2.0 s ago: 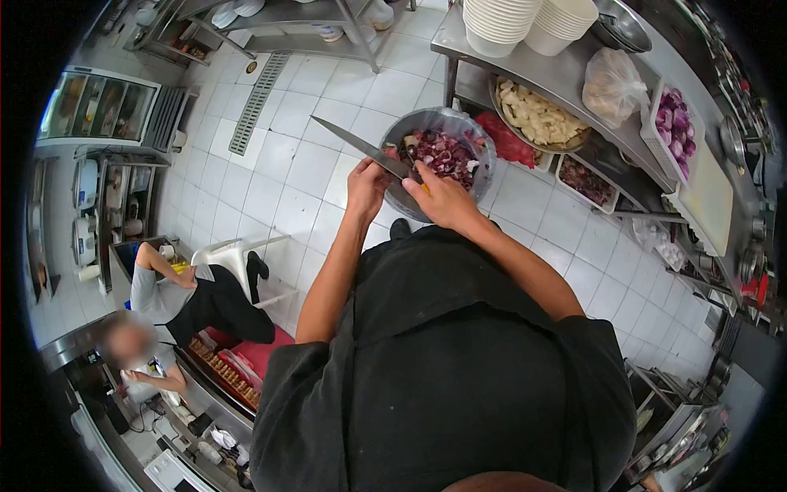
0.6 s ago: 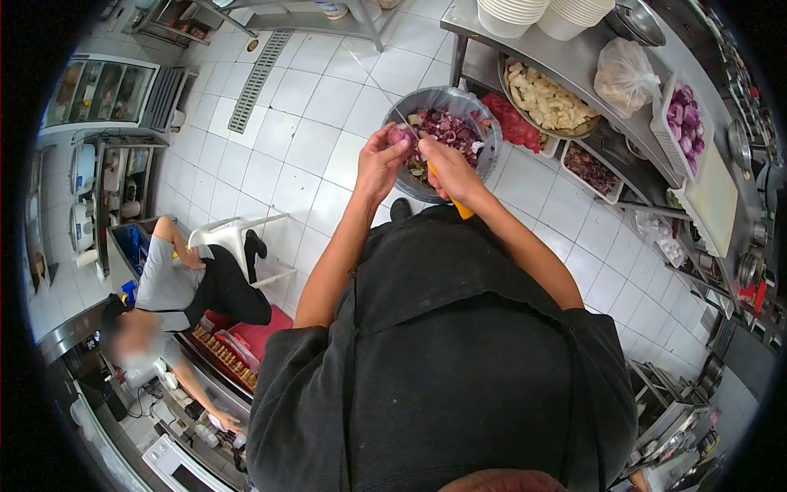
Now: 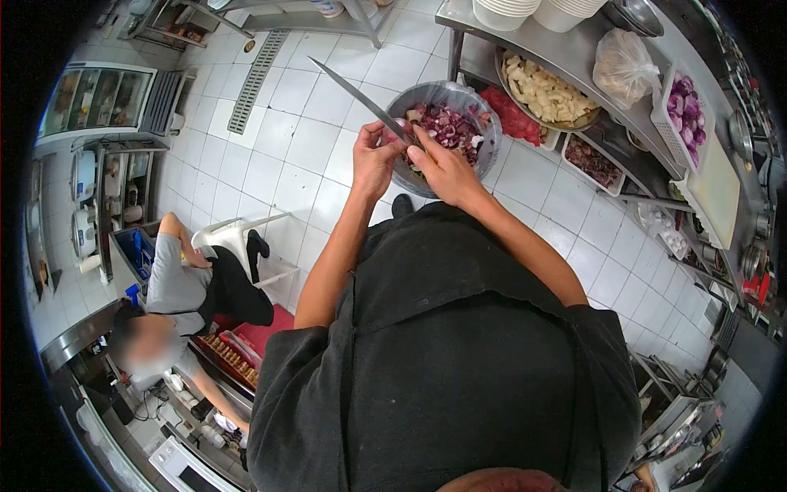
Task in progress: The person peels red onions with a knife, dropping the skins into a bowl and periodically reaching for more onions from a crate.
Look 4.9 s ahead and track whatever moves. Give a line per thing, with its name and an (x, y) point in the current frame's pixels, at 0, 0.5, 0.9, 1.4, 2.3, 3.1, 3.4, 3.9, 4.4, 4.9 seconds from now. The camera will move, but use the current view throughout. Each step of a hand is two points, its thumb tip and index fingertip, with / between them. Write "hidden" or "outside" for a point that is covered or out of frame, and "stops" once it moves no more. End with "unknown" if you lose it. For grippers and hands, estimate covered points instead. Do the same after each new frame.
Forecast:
large knife with yellow handle: (392, 125) (393, 122) (395, 118) (401, 113) (415, 100) (400, 113) (387, 116) (383, 114) (410, 100) (415, 108)
left hand: (400, 142)/(387, 123) (402, 144)/(389, 125) (402, 138)/(386, 122) (397, 142)/(383, 125) (371, 139)/(386, 129) (375, 131)/(380, 125) (384, 126)/(383, 119) (386, 128)/(385, 122) (376, 129)/(386, 122) (385, 137)/(385, 123)
right hand: (415, 150)/(419, 126) (413, 144)/(417, 124) (413, 136)/(412, 123) (419, 123)/(426, 154) (428, 111)/(429, 138) (413, 121)/(412, 122) (403, 135)/(410, 119) (404, 137)/(406, 118) (424, 117)/(414, 117) (429, 120)/(425, 123)

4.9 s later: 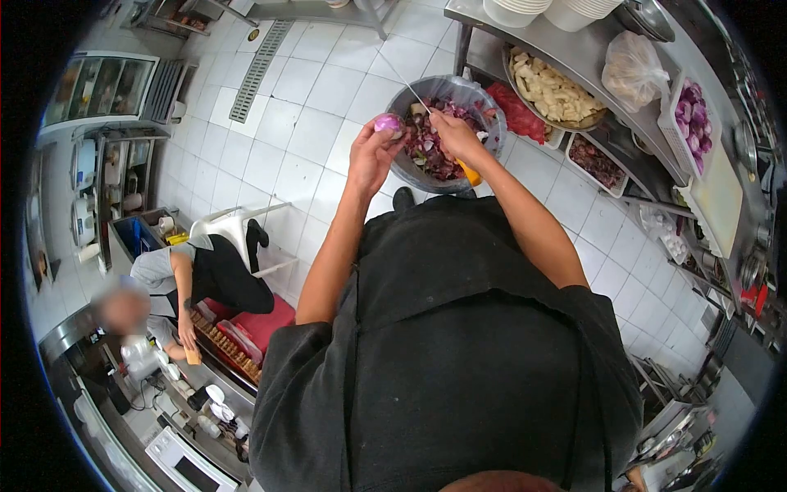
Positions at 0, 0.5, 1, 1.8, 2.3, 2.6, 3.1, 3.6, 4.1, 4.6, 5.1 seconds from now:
large knife with yellow handle: (421, 102) (380, 110) (380, 114) (418, 103) (383, 115) (382, 116) (384, 112) (419, 96) (417, 100) (395, 111) (389, 113)
right hand: (434, 115)/(430, 118) (407, 135)/(415, 112) (404, 138)/(409, 112) (427, 107)/(426, 126) (405, 135)/(414, 113) (404, 139)/(412, 114) (406, 131)/(409, 116) (432, 104)/(433, 131) (429, 109)/(426, 106) (415, 130)/(424, 112) (408, 136)/(419, 120)

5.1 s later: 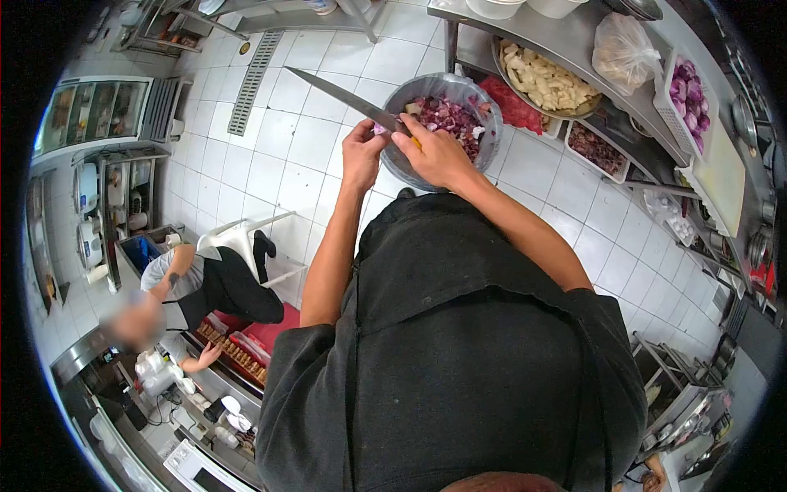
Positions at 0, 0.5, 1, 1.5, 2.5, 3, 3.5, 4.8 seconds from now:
large knife with yellow handle: (379, 116) (405, 99) (407, 102) (370, 122) (404, 102) (407, 99) (417, 100) (382, 125)
small red onion: (380, 128) (378, 132) (378, 127) (373, 131) (378, 127) (363, 131) (360, 152) (385, 137)
left hand: (386, 134)/(384, 120) (377, 141)/(377, 119) (378, 134)/(376, 115) (382, 132)/(385, 122) (378, 139)/(373, 115) (358, 134)/(356, 125) (360, 151)/(354, 146) (381, 134)/(388, 124)
right hand: (399, 137)/(410, 120) (419, 105)/(411, 127) (417, 110)/(416, 122) (394, 144)/(403, 117) (416, 108)/(419, 129) (420, 108)/(421, 129) (427, 109)/(429, 130) (410, 147)/(412, 122)

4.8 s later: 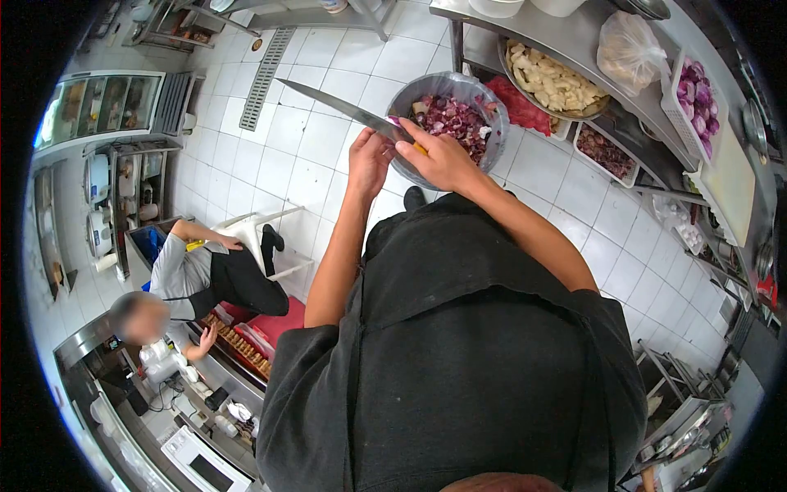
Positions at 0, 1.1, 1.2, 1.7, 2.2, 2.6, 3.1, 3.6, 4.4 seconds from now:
large knife with yellow handle: (378, 124) (496, 152) (530, 192) (557, 300) (579, 307) (587, 308) (582, 295) (632, 213) (601, 159)
small red onion: (384, 135) (401, 155) (411, 151) (544, 137) (727, 146) (731, 114) hidden hidden hidden
left hand: (379, 133)/(387, 123) (397, 147)/(400, 144) (408, 146)/(412, 142) (547, 142)/(555, 126) (733, 151)/(726, 132) (740, 121)/(735, 105) (720, 141)/(715, 131) (651, 129)/(654, 118) (646, 118)/(647, 112)
right hand: (404, 146)/(408, 121) (500, 167)/(508, 156) (529, 198)/(536, 194) (560, 298)/(552, 299) (585, 297)/(576, 303) (591, 304)/(582, 307) (576, 291)/(577, 292) (631, 212)/(626, 216) (608, 152)/(604, 152)

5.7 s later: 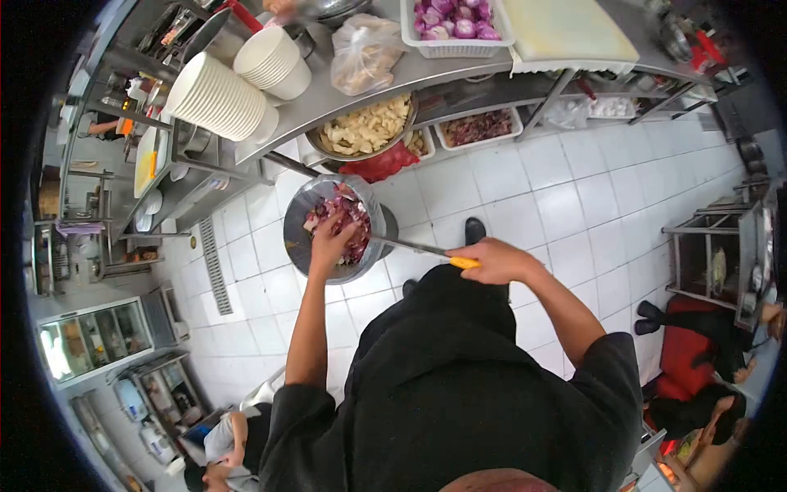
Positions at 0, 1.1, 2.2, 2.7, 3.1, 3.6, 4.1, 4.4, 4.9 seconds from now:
large knife with yellow handle: (433, 251) (305, 237) (242, 279) (232, 276) (227, 277) (224, 274) (211, 267) (215, 264) (220, 261)
small red onion: (341, 221) (238, 269) (224, 270) (226, 271) (229, 269) (227, 267) (234, 270) (237, 267) (241, 266)
left hand: (353, 228)/(344, 216) (228, 272)/(234, 261) (219, 274)/(220, 262) (222, 278)/(225, 261) (224, 277)/(225, 264) (223, 275)/(222, 264) (236, 276)/(231, 267) (239, 273)/(237, 260) (240, 272)/(240, 260)
right hand: (468, 274)/(450, 254) (324, 249)/(337, 222) (258, 293)/(261, 262) (249, 288)/(248, 259) (239, 287)/(239, 258) (233, 285)/(235, 257) (222, 277)/(227, 252) (226, 274)/(233, 251) (228, 270)/(238, 250)

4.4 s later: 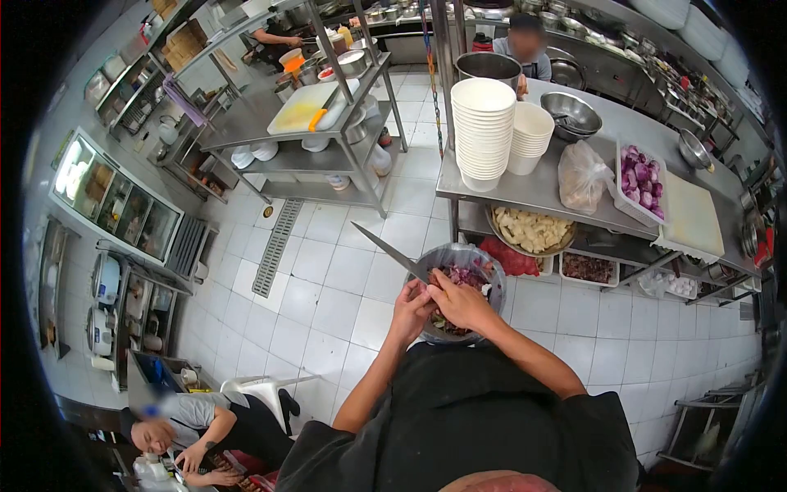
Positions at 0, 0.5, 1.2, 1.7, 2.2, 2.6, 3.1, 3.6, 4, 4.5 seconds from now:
large knife with yellow handle: (416, 271) (419, 271) (429, 271) (436, 265) (456, 257) (461, 260) (453, 260) (441, 273) (428, 283) (433, 289)
small red onion: (422, 285) (424, 287) (423, 285) (429, 282) (445, 277) (438, 281) (420, 283) (414, 289) (410, 287) (420, 283)
left hand: (426, 292)/(423, 279) (425, 292)/(422, 280) (415, 289)/(421, 278) (419, 285)/(427, 278) (436, 277)/(445, 270) (427, 281)/(438, 274) (407, 279)/(421, 276) (407, 282)/(413, 277) (403, 285)/(410, 280) (414, 279)/(424, 273)
right hand: (434, 289)/(439, 270) (436, 286)/(439, 272) (439, 277)/(431, 278) (449, 272)/(443, 287) (469, 265)/(464, 283) (472, 266)/(468, 284) (464, 266)/(463, 286) (445, 277)/(445, 277) (441, 291)/(447, 280) (450, 301)/(456, 288)

